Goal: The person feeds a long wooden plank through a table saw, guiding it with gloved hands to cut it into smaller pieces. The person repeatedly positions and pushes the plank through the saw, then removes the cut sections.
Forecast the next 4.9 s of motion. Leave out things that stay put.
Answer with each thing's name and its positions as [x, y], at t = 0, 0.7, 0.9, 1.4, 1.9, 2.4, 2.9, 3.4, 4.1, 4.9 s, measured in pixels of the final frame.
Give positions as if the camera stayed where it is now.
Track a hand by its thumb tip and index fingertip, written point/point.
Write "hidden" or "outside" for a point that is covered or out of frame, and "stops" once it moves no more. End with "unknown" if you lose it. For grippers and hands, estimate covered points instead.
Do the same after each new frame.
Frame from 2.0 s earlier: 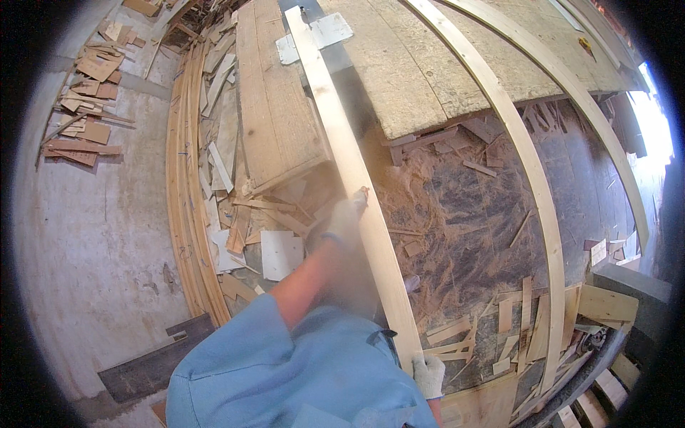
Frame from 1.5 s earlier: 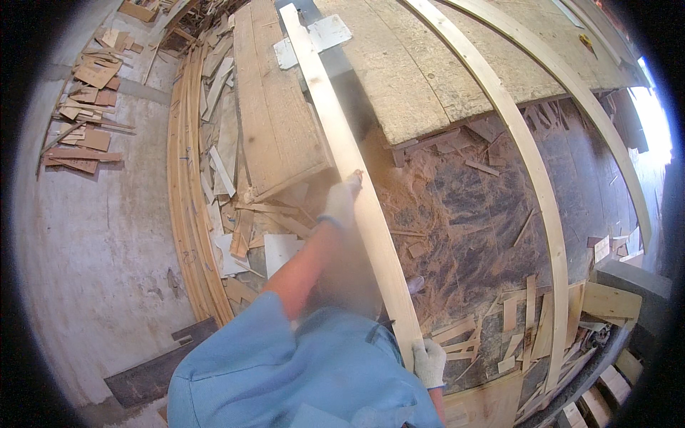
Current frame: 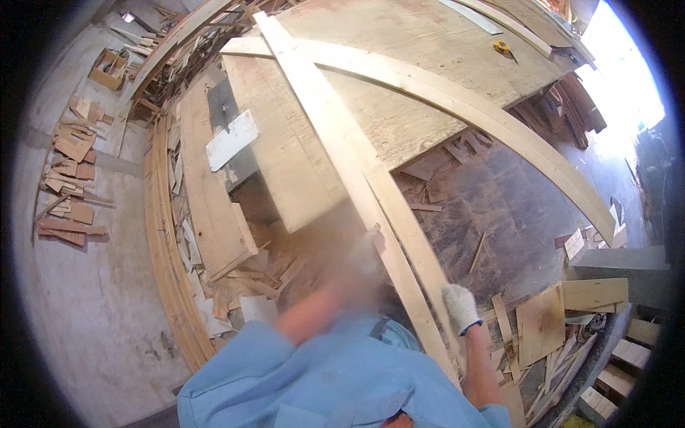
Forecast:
narrow pale wooden strip: [362, 193] [407, 118] [429, 87] [482, 61] [487, 64] stops
narrow pale wooden strip: [387, 195] [429, 110] [441, 90] [487, 58] stops
long wide pine plank: [471, 109] [471, 109] [471, 109] [471, 109] [423, 88] [397, 137] [375, 229] [336, 269] [300, 294] [275, 259]
left hand: [381, 238]/[385, 235] [444, 164]/[453, 172] [466, 122]/[478, 124] [495, 166]/[499, 167] [471, 138]/[477, 141] [409, 168]/[412, 164] [396, 271]/[403, 267] [306, 227]/[317, 223] [240, 206]/[233, 198] [241, 161]/[234, 151]
right hand: [445, 294]/[447, 296] [509, 255]/[509, 257] [528, 234]/[526, 236] [553, 113]/[554, 114] [516, 146]/[520, 154] [521, 226]/[522, 238] [453, 294]/[454, 300] [448, 383]/[450, 388] [421, 393]/[421, 399] [407, 407]/[405, 410]

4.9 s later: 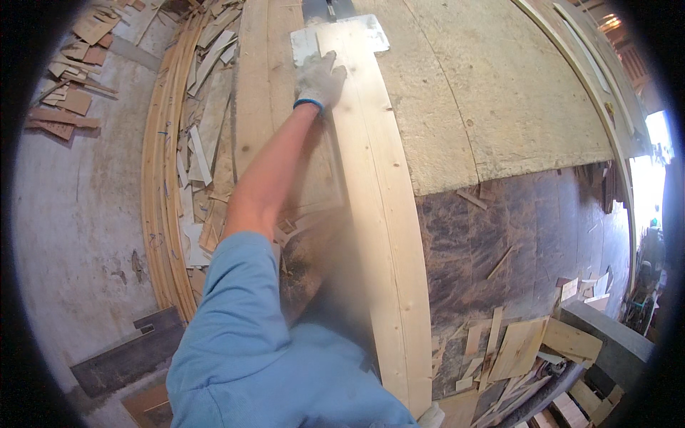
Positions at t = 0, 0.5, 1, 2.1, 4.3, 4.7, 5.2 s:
long wide pine plank: [390, 227] [389, 225] [392, 224] [389, 219] [379, 199] [377, 191] [374, 177]
left hand: [341, 69]/[331, 53] [340, 69]/[332, 53] [337, 70]/[330, 54] [334, 67]/[329, 55] [324, 70]/[323, 58] stops
right hand: [428, 406]/[423, 408] [425, 406]/[426, 404] [426, 406]/[425, 404] [423, 401]/[421, 403] [424, 358]/[422, 361] [420, 357]/[421, 357] [419, 345]/[421, 342]

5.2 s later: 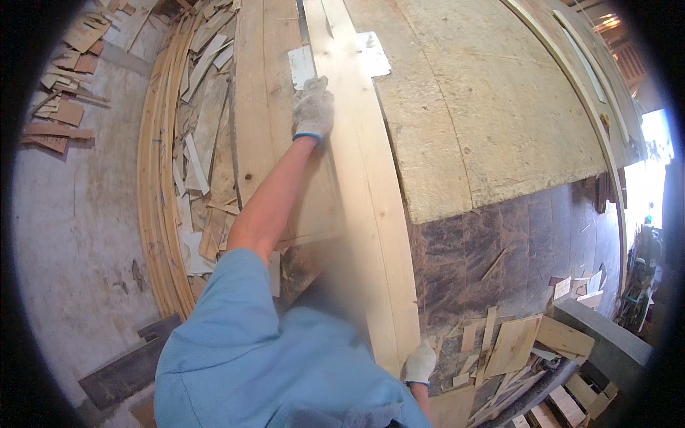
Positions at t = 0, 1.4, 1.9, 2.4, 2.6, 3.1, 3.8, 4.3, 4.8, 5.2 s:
long wide pine plank: [376, 214] [380, 203] [377, 192] [377, 186] [373, 182] [370, 181] [370, 175] [374, 173] [373, 171] [373, 163]
right hand: [416, 349]/[418, 346] [421, 317]/[422, 316] [422, 294]/[421, 302] [416, 282]/[419, 281] [413, 266]/[416, 270] [410, 249]/[413, 256] [415, 349]/[418, 342] [424, 348]/[426, 347] [426, 342]/[427, 338] [426, 335]/[427, 333]

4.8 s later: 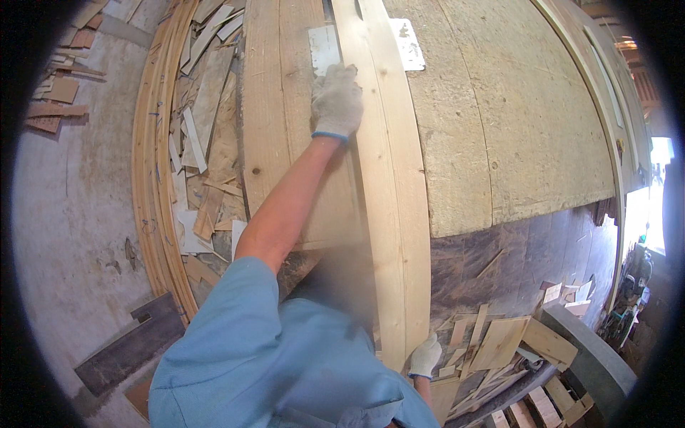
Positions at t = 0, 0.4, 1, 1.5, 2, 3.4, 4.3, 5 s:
long wide pine plank: [393, 171] [394, 163] [392, 154] [392, 146] [391, 141] [388, 138] [387, 132] [387, 125]
right hand: [425, 342]/[426, 338] [425, 336]/[426, 334] [428, 313]/[423, 322] [429, 305]/[426, 312] [432, 294]/[429, 300] [424, 348]/[425, 350] [424, 329]/[426, 331] [429, 310]/[429, 310]

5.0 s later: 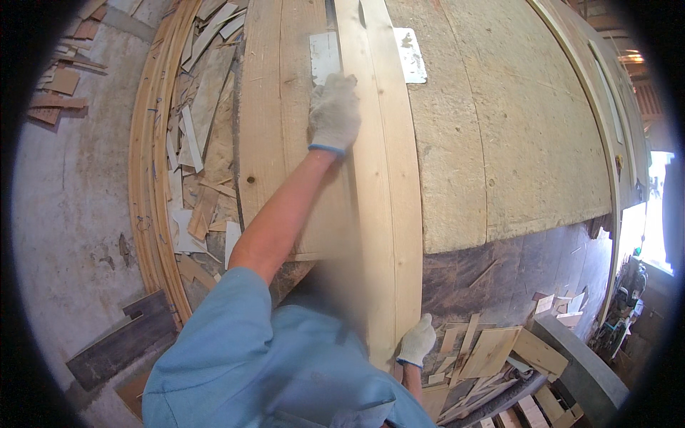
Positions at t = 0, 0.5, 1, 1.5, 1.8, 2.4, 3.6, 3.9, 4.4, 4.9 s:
long wide pine plank: [384, 137] [384, 134] [380, 123] [384, 121] [382, 118] [382, 112] [381, 108] [381, 105] [381, 101] [381, 98]
right hand: [419, 322]/[419, 321] [415, 316]/[416, 316] [414, 308]/[414, 310] [417, 300]/[416, 302] [417, 298]/[416, 300] [415, 287]/[417, 289] [413, 319]/[408, 325] [416, 309]/[409, 315] [413, 297]/[412, 297] [412, 283]/[413, 281]

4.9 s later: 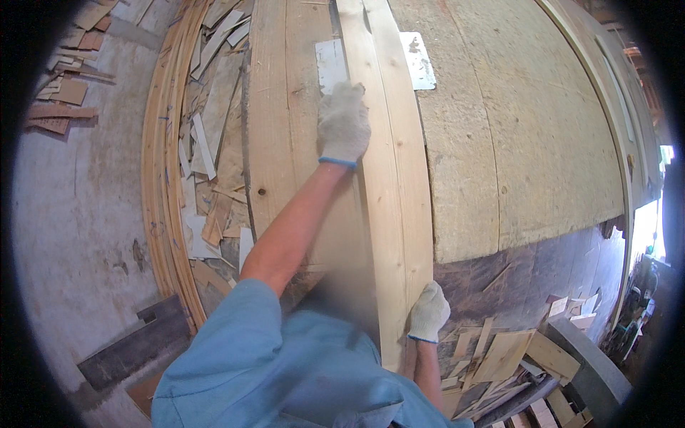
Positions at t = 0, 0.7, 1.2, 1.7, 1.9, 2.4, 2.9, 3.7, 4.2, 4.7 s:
long wide pine plank: [390, 105] [393, 116] [387, 140] [387, 130] [385, 129] [390, 125] [392, 119] [387, 108] [383, 102] [382, 90]
left hand: [362, 104]/[361, 88] [382, 266]/[378, 248] [384, 323]/[386, 314] [388, 323]/[386, 319] [390, 323]/[385, 321] [391, 319]/[388, 318] [394, 318]/[391, 315] [386, 300]/[385, 292] [383, 283]/[387, 273] [386, 306]/[387, 298]
right hand: [424, 290]/[425, 287] [420, 273]/[419, 273] [418, 288]/[422, 281] [417, 344]/[420, 345] [417, 345]/[419, 347] [421, 342]/[421, 345] [427, 337]/[426, 342] [419, 327]/[421, 330] [420, 311]/[422, 315] [418, 298]/[419, 300]

